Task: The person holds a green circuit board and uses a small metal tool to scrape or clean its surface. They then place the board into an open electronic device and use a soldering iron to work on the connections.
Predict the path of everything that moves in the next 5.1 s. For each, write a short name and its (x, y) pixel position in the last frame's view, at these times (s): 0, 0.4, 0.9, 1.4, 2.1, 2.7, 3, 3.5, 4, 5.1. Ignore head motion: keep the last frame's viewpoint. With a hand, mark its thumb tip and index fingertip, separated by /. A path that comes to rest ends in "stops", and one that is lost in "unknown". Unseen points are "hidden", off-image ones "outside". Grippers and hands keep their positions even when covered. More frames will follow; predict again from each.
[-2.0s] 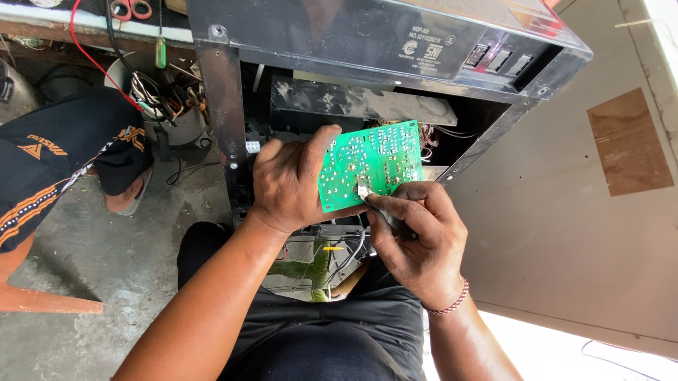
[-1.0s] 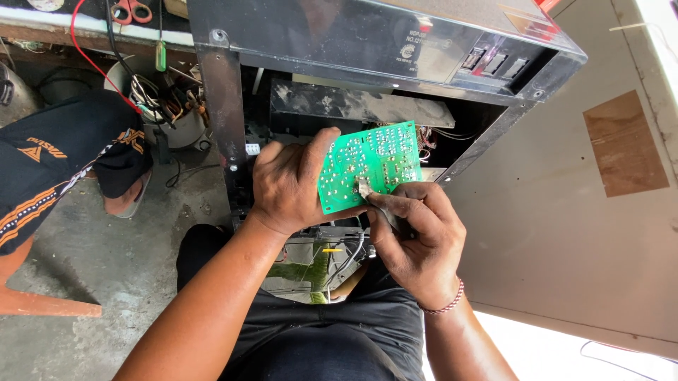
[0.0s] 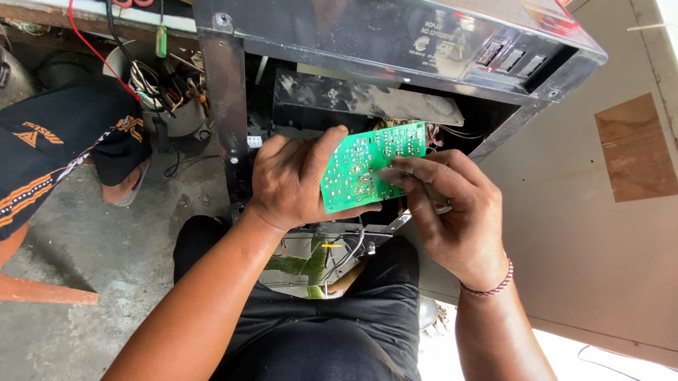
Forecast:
small flat metal blade: (396, 177) (388, 171) (387, 171) (388, 171) (388, 171) (388, 177) (408, 177) (404, 209) (400, 198) (397, 203)
right hand: (410, 178)/(394, 167) (405, 171)/(384, 167) (402, 170)/(383, 167) (405, 168)/(382, 166) (407, 167)/(380, 167) (405, 171)/(380, 171) (426, 177)/(414, 165) (407, 224)/(411, 200) (398, 213)/(411, 209) (397, 216)/(407, 211)

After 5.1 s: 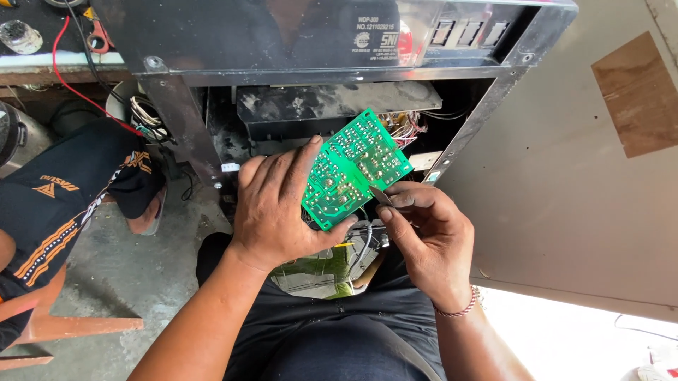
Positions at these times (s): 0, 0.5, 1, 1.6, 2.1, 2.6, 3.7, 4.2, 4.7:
small flat metal blade: (382, 199) (368, 204) (359, 204) (358, 205) (358, 208) (355, 209) (347, 220) (376, 277) (388, 275)
right hand: (384, 212)/(393, 206) (370, 218)/(379, 208) (361, 218)/(366, 210) (362, 217)/(363, 209) (359, 222)/(362, 210) (361, 222)/(361, 213) (348, 230)/(350, 224) (380, 286)/(377, 283) (393, 283)/(390, 280)

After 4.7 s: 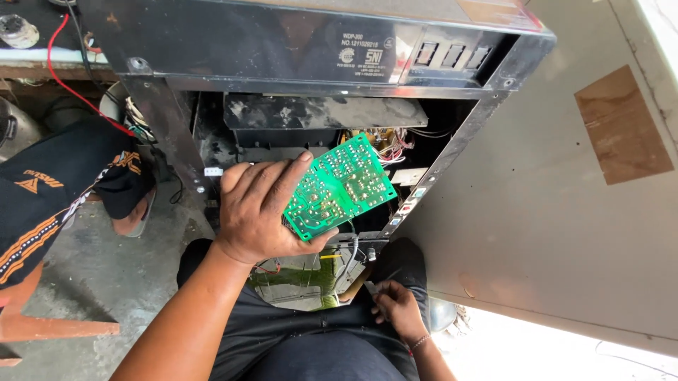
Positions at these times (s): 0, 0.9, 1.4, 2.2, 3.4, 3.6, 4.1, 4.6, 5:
green circuit board: (336, 187) (334, 190) (336, 188) (338, 186) (332, 168) (333, 167) (331, 161) stops
left hand: (338, 229)/(307, 158) (337, 229)/(309, 161) (335, 231)/(311, 158) (320, 222)/(321, 155) (310, 206)/(319, 137) (312, 204)/(315, 136) (305, 196)/(321, 137) (314, 193)/(324, 133) (319, 191)/(323, 130)

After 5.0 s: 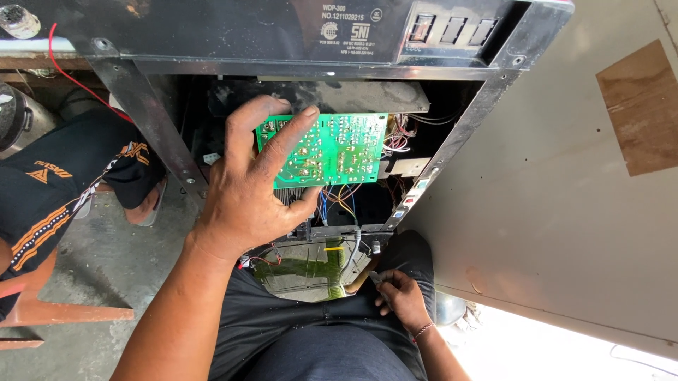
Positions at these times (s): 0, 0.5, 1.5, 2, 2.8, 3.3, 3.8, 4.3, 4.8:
small flat metal blade: (376, 279) (376, 279) (377, 278) (377, 278) (376, 271) (406, 168) (396, 163) (407, 174) outside
right hand: (379, 285)/(374, 282) (379, 285)/(375, 282) (381, 285)/(375, 281) (381, 285)/(375, 282) (379, 278)/(374, 274) (409, 181)/(407, 158) (375, 161)/(388, 163) (396, 184)/(398, 174) outside

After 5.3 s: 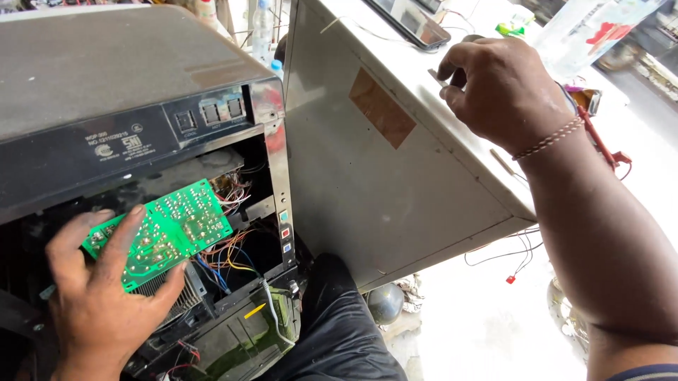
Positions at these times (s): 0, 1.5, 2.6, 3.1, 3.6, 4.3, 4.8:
green circuit board: (159, 234) (171, 229) (177, 209) (174, 227) (166, 224) (169, 227) (167, 231)
wooden-handled soldering iron: hidden outside outside outside outside outside (70, 368)
left hand: (174, 260)/(139, 217) (167, 289)/(115, 227) outside outside outside outside (155, 347)/(140, 331)
right hand: (446, 88)/(443, 80) (227, 241)/(210, 171) (223, 163)/(213, 149) (226, 209)/(230, 175) (217, 236)/(212, 173) (219, 242)/(204, 172) (225, 245)/(214, 167)

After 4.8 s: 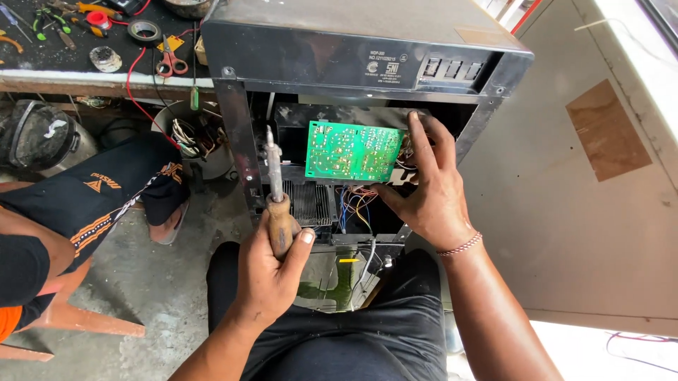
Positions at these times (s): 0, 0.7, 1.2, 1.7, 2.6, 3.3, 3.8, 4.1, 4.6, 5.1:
small flat metal blade: hidden hidden hidden hidden hidden hidden hidden outside outside (565, 239)
wooden-handled soldering iron: (279, 208) (385, 223) (469, 240) (486, 230) (464, 217) (469, 226) (421, 230) (374, 217) (399, 245) (368, 254)
left hand: (307, 234)/(300, 216) (380, 279)/(363, 222) (413, 306)/(402, 231) (350, 192)/(360, 114) (350, 181)/(344, 116) (360, 183)/(348, 113) (405, 293)/(411, 254) (355, 261)/(362, 232) (378, 282)/(383, 249) (358, 282)/(368, 266)
right hand: (377, 188)/(413, 117) (371, 282)/(368, 256) (420, 278)/(445, 271) (506, 291)/(505, 260) (497, 233)/(465, 216) (496, 261)/(484, 235) (406, 296)/(405, 274) (513, 295)/(507, 265) (669, 193)/outside (562, 269)/(567, 255)

